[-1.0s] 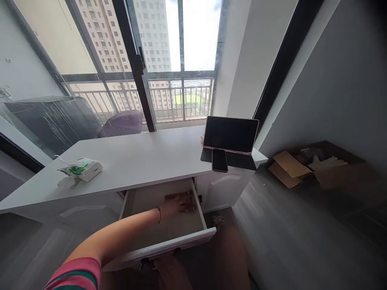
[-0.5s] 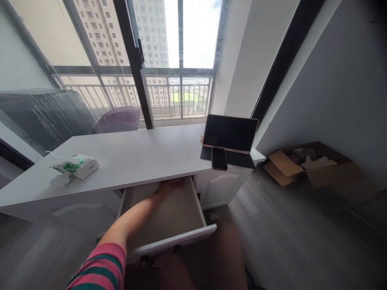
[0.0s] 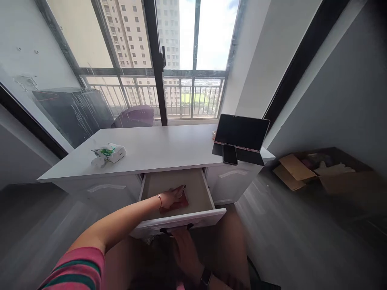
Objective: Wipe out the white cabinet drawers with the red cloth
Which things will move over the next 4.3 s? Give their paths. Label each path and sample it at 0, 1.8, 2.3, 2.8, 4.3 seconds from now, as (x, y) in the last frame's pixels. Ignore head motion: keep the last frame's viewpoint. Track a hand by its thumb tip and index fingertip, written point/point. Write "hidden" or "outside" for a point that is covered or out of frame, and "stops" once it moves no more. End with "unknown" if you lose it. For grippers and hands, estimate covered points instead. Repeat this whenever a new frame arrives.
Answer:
red cloth: (175, 200) (158, 212) (121, 202) (119, 239) hidden
white drawer with black handle: (178, 225) (175, 227) (175, 232) (176, 231) (173, 228)
left hand: (174, 210)/(184, 202) (151, 221)/(158, 220) (112, 223)/(117, 208) (144, 238)/(129, 229) unknown
right hand: (180, 245)/(170, 233) (180, 246)/(169, 234) (215, 235)/(212, 225) (219, 217)/(214, 209) (218, 211)/(214, 211)

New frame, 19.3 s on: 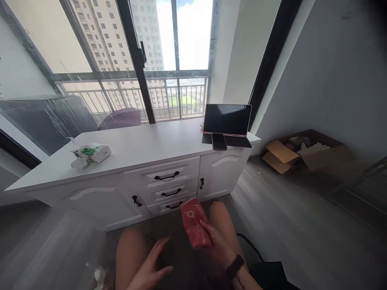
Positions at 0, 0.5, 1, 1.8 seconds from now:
red cloth: (195, 223) (224, 250) (210, 245) (205, 222)
left hand: (170, 267)/(171, 239) (151, 265)/(159, 263) (153, 248)/(160, 247) (175, 241)/(173, 235)
right hand: (199, 222)/(193, 221) (237, 253)/(227, 251) (218, 235)/(215, 227) (209, 218)/(204, 216)

